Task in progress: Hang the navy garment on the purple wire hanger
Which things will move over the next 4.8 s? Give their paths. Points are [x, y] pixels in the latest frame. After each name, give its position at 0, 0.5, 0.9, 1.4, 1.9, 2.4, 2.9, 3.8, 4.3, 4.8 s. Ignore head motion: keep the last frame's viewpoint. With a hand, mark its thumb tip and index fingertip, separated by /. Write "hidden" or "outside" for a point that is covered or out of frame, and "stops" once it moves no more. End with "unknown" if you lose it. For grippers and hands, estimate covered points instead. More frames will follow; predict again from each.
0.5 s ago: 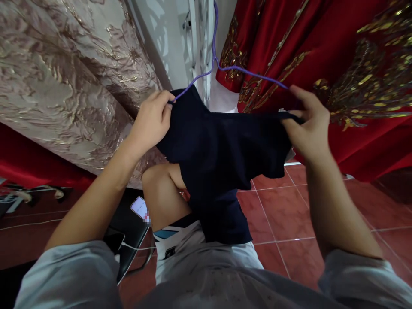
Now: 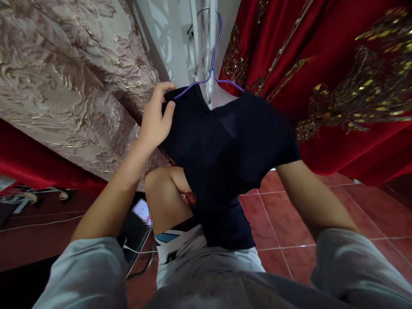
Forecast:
navy garment: [220, 150] [227, 142] [226, 141] [223, 133] [205, 190] [204, 157] [201, 153] [196, 139] [199, 140] [195, 142]
purple wire hanger: [212, 77] [216, 72] [216, 68] [245, 31] [166, 165] [168, 70] [197, 69] [193, 71] stops
left hand: [173, 102]/[177, 87] [152, 123]/[155, 117] [150, 134]/[149, 134] [159, 131]/[165, 127] [155, 187]/[165, 189] [144, 129]/[138, 113] [189, 159]/[192, 151] [200, 161]/[199, 143] [211, 164]/[213, 154] [203, 173]/[202, 175]

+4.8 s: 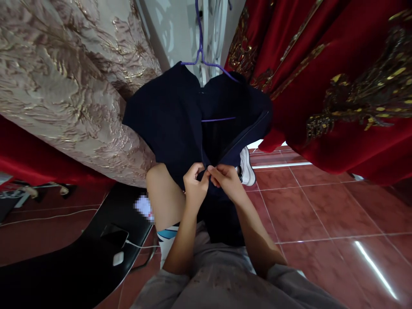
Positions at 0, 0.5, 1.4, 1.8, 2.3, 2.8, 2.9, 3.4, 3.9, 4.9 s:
navy garment: [200, 137] [205, 135] [208, 138] [222, 139] [218, 194] [226, 174] [219, 170] [210, 177] [208, 167] [220, 140]
left hand: [207, 170]/[207, 172] [213, 154]/[212, 147] [143, 90]/[152, 97] [165, 132]/[167, 134] [209, 149]/[209, 150] [192, 153]/[192, 152] [175, 150]/[176, 151] [175, 183]/[177, 182] [145, 119]/[144, 117] [162, 81]/[155, 82]
right hand: [207, 166]/[209, 177] [218, 94]/[217, 116] [208, 140]/[212, 149] [218, 166]/[218, 174] [217, 169]/[217, 160] [228, 140]/[236, 139] [225, 115]/[236, 118] [227, 120]/[241, 131] [228, 121]/[242, 131] unknown

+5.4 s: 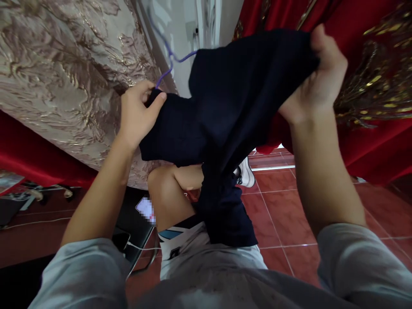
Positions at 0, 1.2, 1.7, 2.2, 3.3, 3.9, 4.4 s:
navy garment: [222, 133] [213, 138] [206, 149] [212, 143] [210, 149] [211, 158] [223, 145]
purple wire hanger: [173, 60] [234, 42] [216, 71] [221, 71] stops
right hand: [315, 37]/[269, 56] [258, 105]/[282, 63] [249, 141]/[260, 100] [212, 165]/[215, 167] [222, 91]/[216, 117] [212, 136]/[214, 147] [218, 162]/[215, 171]

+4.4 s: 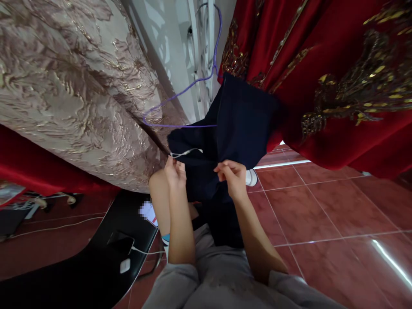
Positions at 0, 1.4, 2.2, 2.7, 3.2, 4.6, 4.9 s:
navy garment: [222, 146] [219, 183] [218, 170] [218, 173] [223, 178] [225, 146] [231, 144]
purple wire hanger: [214, 72] [214, 72] [235, 61] [235, 63] [233, 65] [215, 73] [219, 65]
left hand: [173, 152]/[174, 158] [201, 155]/[202, 156] [160, 135]/[157, 145] [158, 123]/[161, 127] [144, 109]/[161, 116] [159, 111]/[159, 122] [171, 103]/[173, 107]
right hand: [219, 163]/[216, 172] [214, 128]/[206, 116] [255, 127]/[264, 135] [245, 131]/[257, 136] [245, 131]/[255, 135] unknown

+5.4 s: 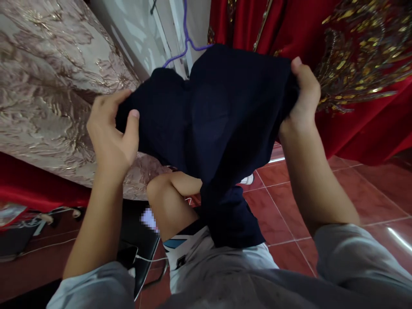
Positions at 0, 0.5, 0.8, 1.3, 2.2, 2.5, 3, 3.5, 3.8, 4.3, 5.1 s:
navy garment: [216, 133] [194, 173] [192, 206] [190, 155] [195, 151] [187, 153] [184, 145] [187, 149] [186, 149] [184, 153] [203, 147]
purple wire hanger: [188, 46] [138, 135] [157, 177] [141, 68] [171, 79] [168, 83] stops
left hand: [139, 116]/[134, 94] [169, 159]/[167, 147] [141, 215]/[157, 199] [123, 143]/[112, 123] [192, 160]/[183, 141] [182, 165]/[180, 161] [191, 171]/[178, 162] [196, 178]/[196, 172] [196, 173]/[196, 174] [184, 151]/[180, 138] [153, 165]/[158, 168]
right hand: [293, 61]/[289, 73] [203, 230]/[192, 201] [202, 173]/[193, 147] [224, 60]/[238, 82] [258, 94]/[264, 112] [209, 121]/[215, 107] [200, 172]/[202, 181] [203, 175]/[201, 186] [192, 158]/[191, 170] [182, 116]/[184, 138] [199, 168]/[199, 178]

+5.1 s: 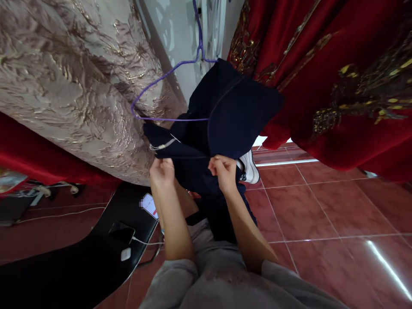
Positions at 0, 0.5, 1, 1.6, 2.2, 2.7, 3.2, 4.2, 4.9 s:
navy garment: [219, 137] [224, 144] [226, 164] [231, 190] [216, 187] [211, 187] [206, 174] [211, 166] [212, 166]
left hand: [163, 150]/[167, 153] [215, 160]/[218, 161] [232, 147]/[233, 152] [251, 171]/[245, 168] [180, 152]/[177, 151] [170, 156]/[156, 155] [163, 170]/[154, 180] [155, 133]/[152, 141] [164, 98]/[163, 86]
right hand: [213, 159]/[211, 170] [218, 168]/[208, 160] [217, 168]/[229, 159] [266, 147]/[279, 160] [209, 148]/[211, 158] [212, 137]/[202, 150] [210, 114]/[214, 118] [235, 129]/[230, 127] [237, 136]/[228, 122]

